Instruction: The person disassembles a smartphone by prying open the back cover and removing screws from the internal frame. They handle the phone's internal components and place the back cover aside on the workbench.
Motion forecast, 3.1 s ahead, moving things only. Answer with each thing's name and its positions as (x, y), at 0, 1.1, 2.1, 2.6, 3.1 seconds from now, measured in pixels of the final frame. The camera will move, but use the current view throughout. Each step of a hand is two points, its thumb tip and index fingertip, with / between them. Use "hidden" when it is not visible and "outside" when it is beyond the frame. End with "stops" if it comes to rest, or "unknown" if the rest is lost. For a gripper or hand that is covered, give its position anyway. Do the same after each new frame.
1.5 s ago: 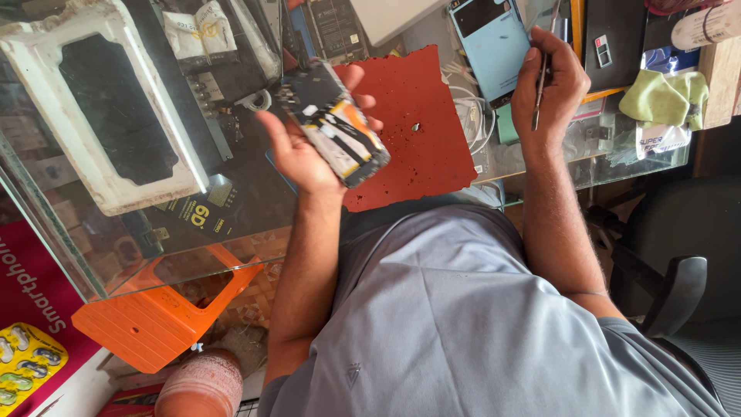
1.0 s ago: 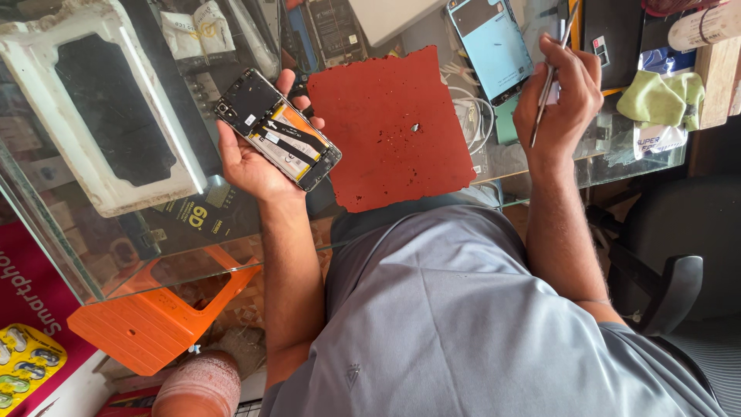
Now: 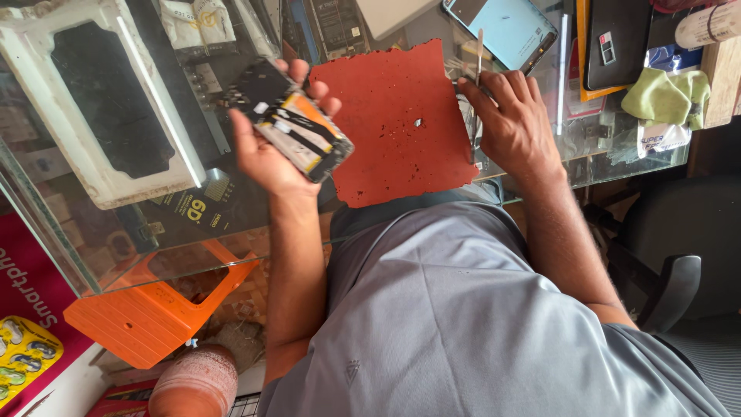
opened smartphone with exposed battery: (289, 120) (442, 107) (491, 100) (458, 110) (448, 98)
red work mat: (394, 123) (385, 132) (164, 162) (376, 122) (424, 97)
thin metal pry tool: (477, 90) (512, 84) stops
left hand: (229, 108)/(278, 72) (354, 132)/(289, 97) (148, 182)/(139, 175) (325, 106)/(319, 121) (360, 104)/(323, 64)
right hand: (491, 107)/(463, 80) (444, 132)/(441, 115) (494, 130)/(486, 103) (475, 144)/(474, 122) (453, 116)/(451, 67)

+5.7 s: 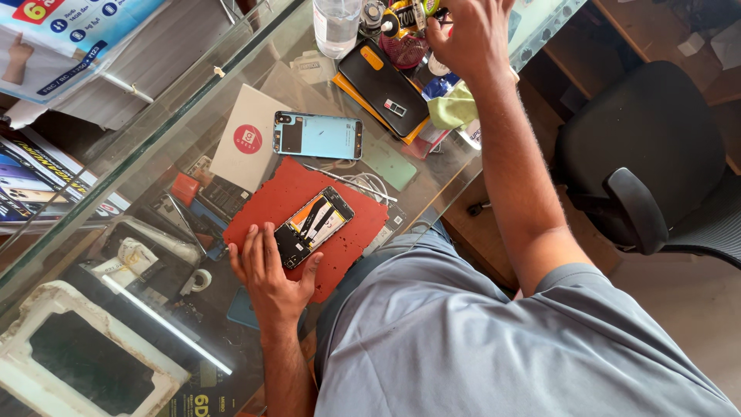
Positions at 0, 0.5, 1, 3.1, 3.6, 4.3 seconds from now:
opened smartphone with exposed battery: (313, 227) (342, 224) (342, 224) (342, 224) (342, 224) (328, 231)
orange precision screwdriver: hidden hidden hidden (470, 28) (283, 205) (336, 214)
left hand: (319, 251)/(266, 223) (383, 130)/(353, 70) (409, 40)/(399, 3) (394, 75)/(356, 32) (290, 283)/(233, 260) (304, 285)/(253, 268)
right hand: (435, 23)/(440, 3) (431, 31)/(438, 9) (447, 27)/(444, 17) (507, 17)/(517, 8) (292, 197)/(292, 195) (336, 219)/(338, 205)

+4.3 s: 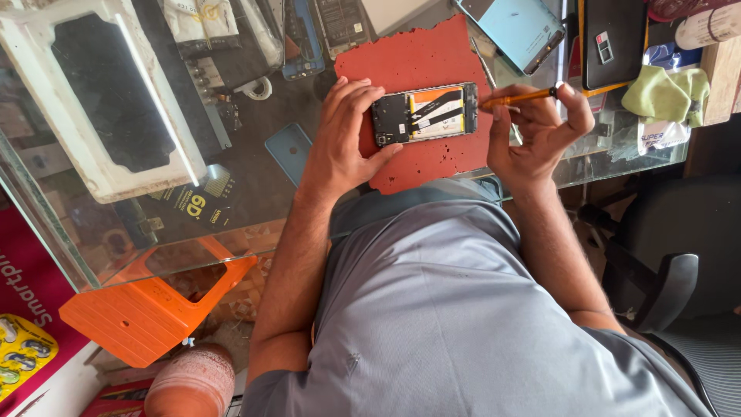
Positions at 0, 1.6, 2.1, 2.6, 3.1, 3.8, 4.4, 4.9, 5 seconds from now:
light blue phone back cover: (513, 25) (513, 25) (400, 39) (280, 52) (301, 150) (311, 138) stops
orange precision screwdriver: (523, 97) (409, 155) (409, 143) (403, 136) (401, 139) (406, 140) (425, 117) (455, 93) (452, 94)
left hand: (401, 146)/(380, 88) (405, 43)/(404, 27) unknown
right hand: (500, 105)/(557, 88) (394, 158)/(403, 150) (409, 148)/(416, 134) (406, 142)/(410, 123) (410, 150)/(405, 133) (416, 150)/(410, 137) (425, 123)/(431, 91) (442, 106)/(488, 66) (438, 105)/(482, 74)

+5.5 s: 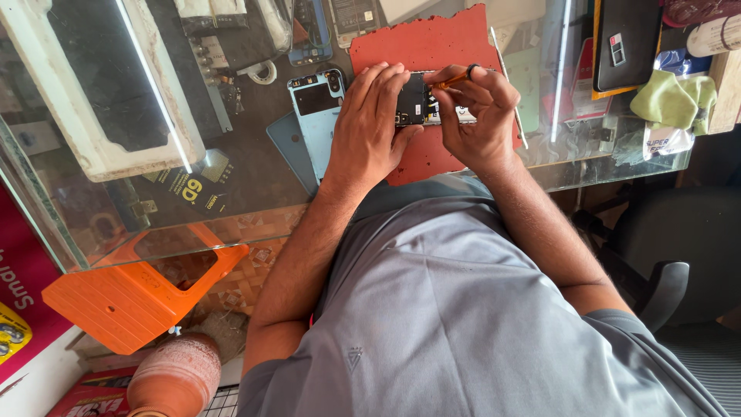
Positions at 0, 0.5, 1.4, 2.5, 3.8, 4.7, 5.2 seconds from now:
opened smartphone with exposed battery: (435, 97) (433, 102) (435, 107) (447, 99) (407, 103) (411, 100) (407, 104)
orange precision screwdriver: (454, 79) (443, 78) hidden hidden (430, 88) (420, 91) (417, 75)
left hand: (420, 129)/(404, 72) (416, 138)/(389, 78) (411, 138)/(393, 82) (414, 134)/(396, 81) (371, 143)/(354, 110) (386, 139)/(363, 119) (385, 140)/(353, 85)
right hand: (439, 91)/(472, 71) (427, 94)/(463, 69) (426, 96)/(437, 72) (427, 100)/(436, 75) (415, 104)/(455, 70) (412, 103)/(432, 79) (408, 85)/(434, 61)

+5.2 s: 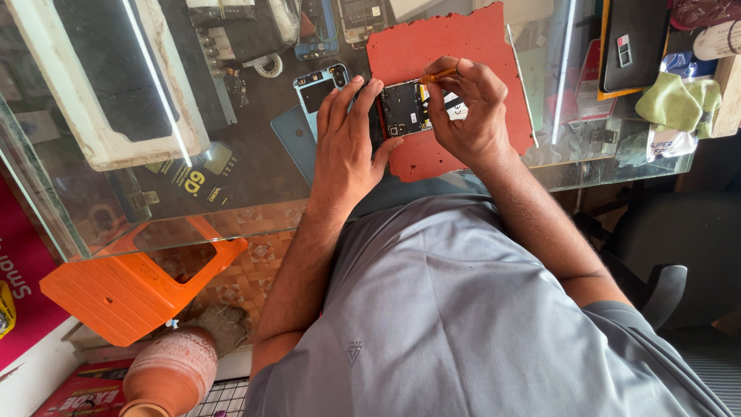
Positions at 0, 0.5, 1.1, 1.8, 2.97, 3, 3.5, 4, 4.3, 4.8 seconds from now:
orange precision screwdriver: (442, 74) (423, 80) (428, 81) (440, 59) (410, 93) (410, 94) (399, 121) (401, 114) (403, 110) (405, 103)
left hand: (403, 139)/(375, 83) (402, 139)/(374, 81) (401, 140)/(375, 83) (400, 140)/(390, 107) (403, 140)/(374, 83) (403, 140)/(374, 84) (394, 139)/(376, 84) (392, 141)/(367, 82) stops
right hand: (431, 85)/(463, 61) (417, 93)/(427, 71) (425, 92)/(434, 70) (416, 75)/(450, 36) (403, 109)/(431, 77) (402, 111)/(429, 79) (392, 124)/(404, 108) (396, 121)/(397, 111) (397, 125)/(402, 111) (391, 118)/(409, 95)

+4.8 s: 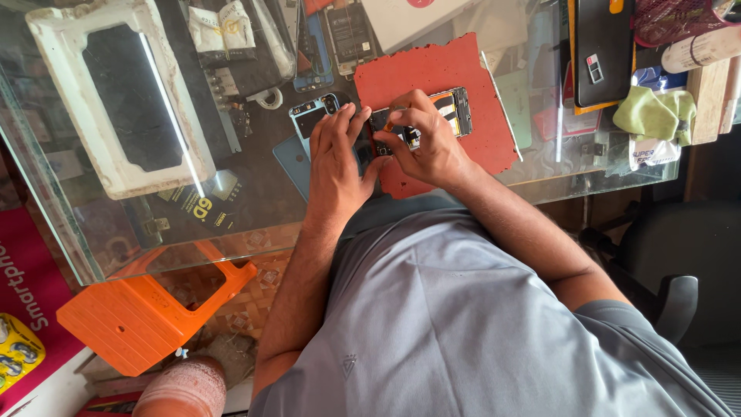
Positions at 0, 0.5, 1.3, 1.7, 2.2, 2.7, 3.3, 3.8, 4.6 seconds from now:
orange precision screwdriver: (390, 125) (379, 139) (416, 138) (413, 143) (404, 152) (407, 147) (404, 147) (409, 136) (398, 133)
left hand: (383, 158)/(356, 108) (382, 158)/(358, 109) (383, 156)/(360, 109) (384, 156)/(362, 108) (384, 155)/(362, 108) (384, 155)/(362, 108) (384, 155)/(361, 109) (383, 156)/(361, 108) (374, 157)/(367, 155)
right hand: (380, 139)/(392, 118) (385, 147)/(388, 128) (410, 151)/(430, 125) (408, 153)/(418, 137) (403, 165)/(407, 153) (408, 157)/(413, 141) (411, 158)/(410, 142) (398, 151)/(414, 125) (394, 147)/(417, 111)

